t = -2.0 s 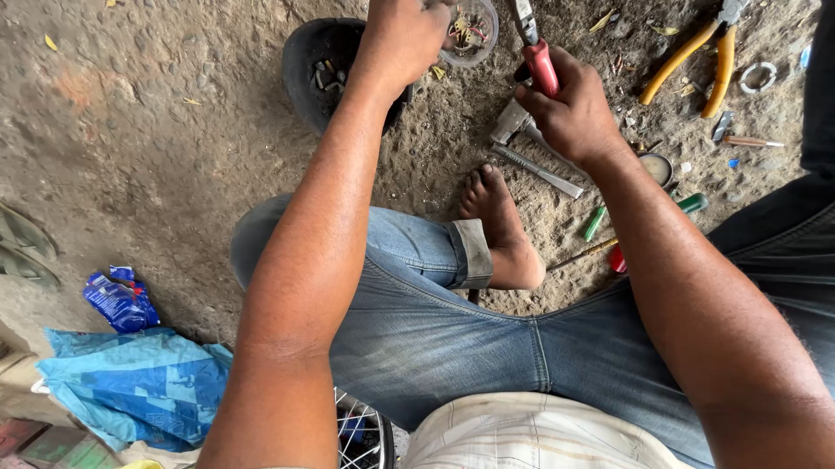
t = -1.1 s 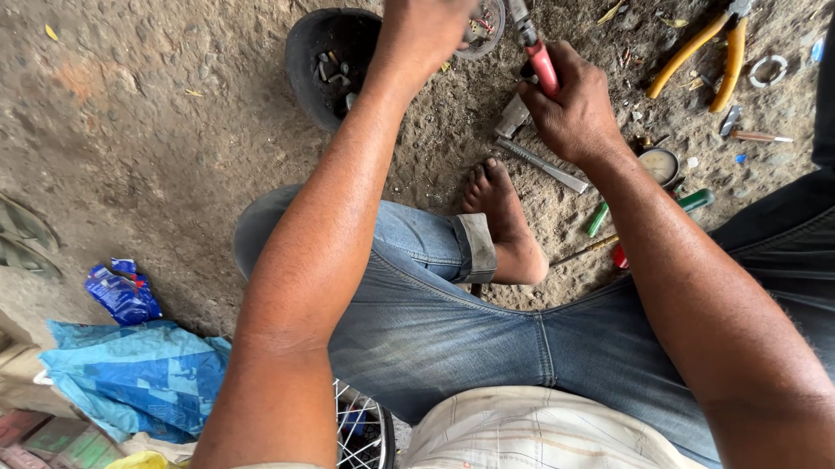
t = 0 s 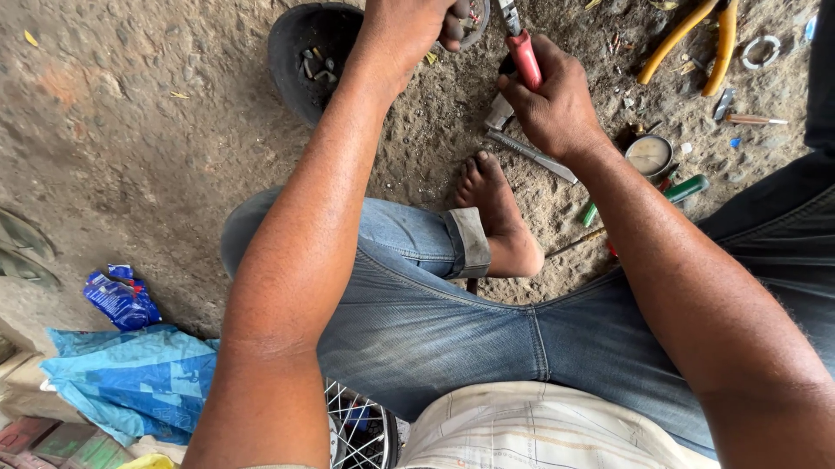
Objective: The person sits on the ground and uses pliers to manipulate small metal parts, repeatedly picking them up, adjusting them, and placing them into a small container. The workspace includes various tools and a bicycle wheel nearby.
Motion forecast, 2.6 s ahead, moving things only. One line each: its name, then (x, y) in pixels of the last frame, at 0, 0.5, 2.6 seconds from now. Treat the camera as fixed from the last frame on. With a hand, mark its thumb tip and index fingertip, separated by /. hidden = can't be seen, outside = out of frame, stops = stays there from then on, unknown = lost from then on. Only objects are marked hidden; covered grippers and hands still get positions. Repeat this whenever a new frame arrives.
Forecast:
left hand: outside/(460, 10) outside/(451, 2) outside
right hand: (500, 80)/(510, 65) (498, 89)/(506, 66) (533, 86)/(551, 37)

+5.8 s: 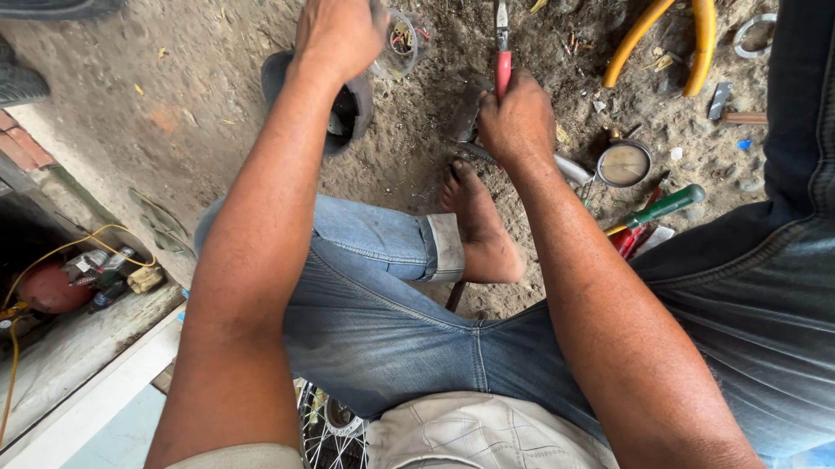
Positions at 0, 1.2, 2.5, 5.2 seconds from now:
red-handled pliers: (504, 63) (550, 29) (517, 43) (468, 75)
right hand: (489, 99)/(507, 93) (517, 41)/(550, 28) (493, 25)/(526, 16) (457, 31)/(451, 29)

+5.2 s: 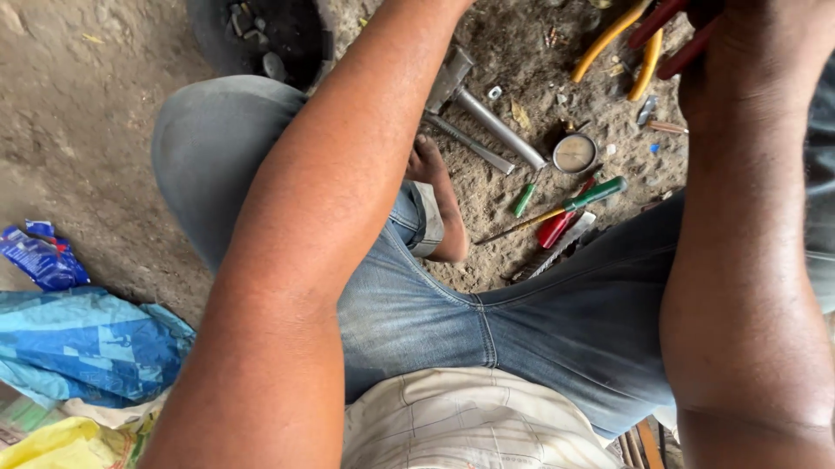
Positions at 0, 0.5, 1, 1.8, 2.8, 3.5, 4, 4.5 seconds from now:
red-handled pliers: (676, 33) (681, 26) (687, 18) outside outside outside outside outside

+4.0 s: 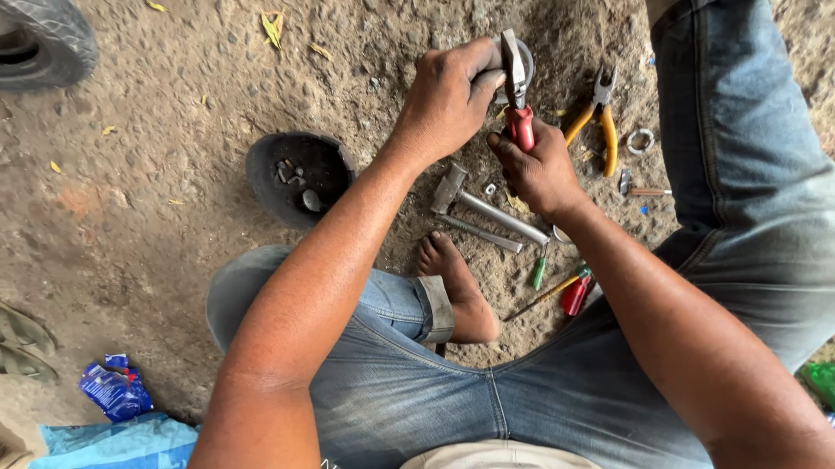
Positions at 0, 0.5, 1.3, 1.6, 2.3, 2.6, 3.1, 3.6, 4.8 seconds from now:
red-handled pliers: (519, 115) (520, 117) (517, 121) (514, 129) (547, 106) (549, 113) (563, 86) (578, 79) (527, 103)
small thin metal part: hidden hidden (482, 57) (479, 56) (496, 82) (503, 93) (515, 112) hidden (502, 43)
left hand: (500, 71)/(497, 73) (495, 72)/(487, 74) (474, 65)/(468, 73) (472, 64)/(468, 73) (438, 45)/(441, 73) (470, 64)/(466, 65) (508, 113)/(506, 112) (503, 98)/(504, 82) (490, 57)/(487, 56)
right hand: (491, 138)/(502, 146) (501, 144)/(511, 142) (510, 145)/(525, 146) (496, 153)/(503, 153) (545, 135)/(555, 134) (548, 139)/(557, 140) (518, 116)/(522, 105) (531, 110)/(541, 98) (512, 144)/(511, 124)

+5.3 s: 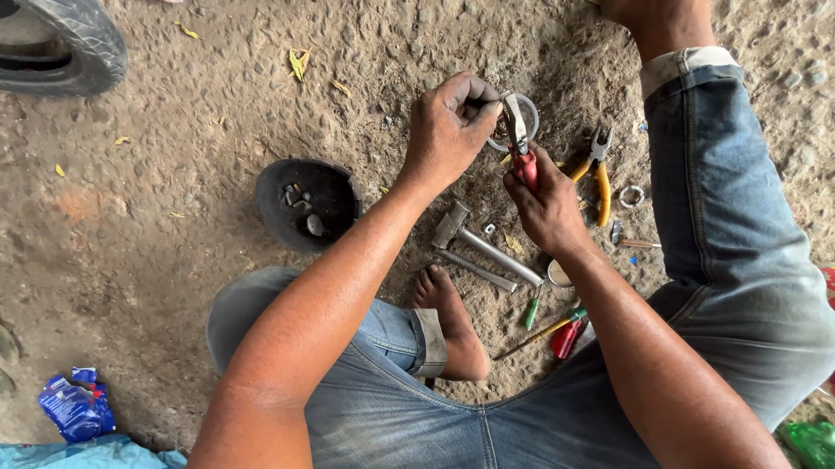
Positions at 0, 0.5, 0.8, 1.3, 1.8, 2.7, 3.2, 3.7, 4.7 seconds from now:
red-handled pliers: (523, 159) (528, 173) (526, 176) (527, 176) (530, 169) (519, 181) (517, 181) stops
small thin metal part: (504, 102) hidden hidden hidden (507, 116) (501, 126) stops
left hand: (493, 109)/(490, 110) (511, 123)/(503, 124) (506, 124)/(502, 126) (507, 121)/(502, 128) (502, 121)/(496, 129) (493, 125)/(491, 130) stops
right hand: (509, 179)/(523, 145) (506, 190)/(510, 204) (496, 195)/(506, 209) (502, 194)/(507, 204) (509, 182)/(529, 153) (499, 198)/(509, 207) (499, 204)/(503, 189) (507, 205)/(507, 192) (497, 206)/(497, 188)

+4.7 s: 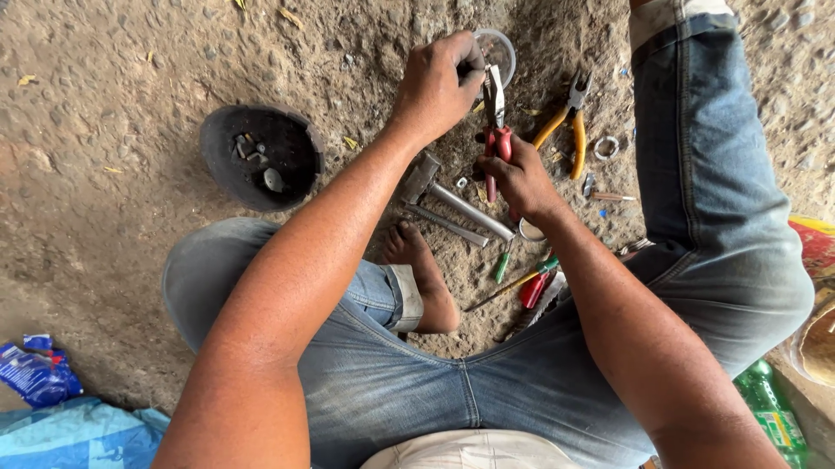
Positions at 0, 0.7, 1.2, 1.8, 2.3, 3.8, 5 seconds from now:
red-handled pliers: (497, 134) (501, 129) (502, 131) (500, 131) (505, 129) (531, 113) (492, 134)
left hand: (476, 68)/(473, 72) (480, 64)/(475, 72) (477, 67)/(474, 72) (478, 66)/(473, 72) (478, 67)/(473, 68) outside/(416, 24) (465, 59)/(463, 67)
right hand: (481, 157)/(480, 138) (485, 166)/(483, 142) (490, 165)/(488, 144) (488, 165)/(486, 139) (492, 160)/(491, 143) (507, 144)/(507, 132) (483, 162)/(480, 160)

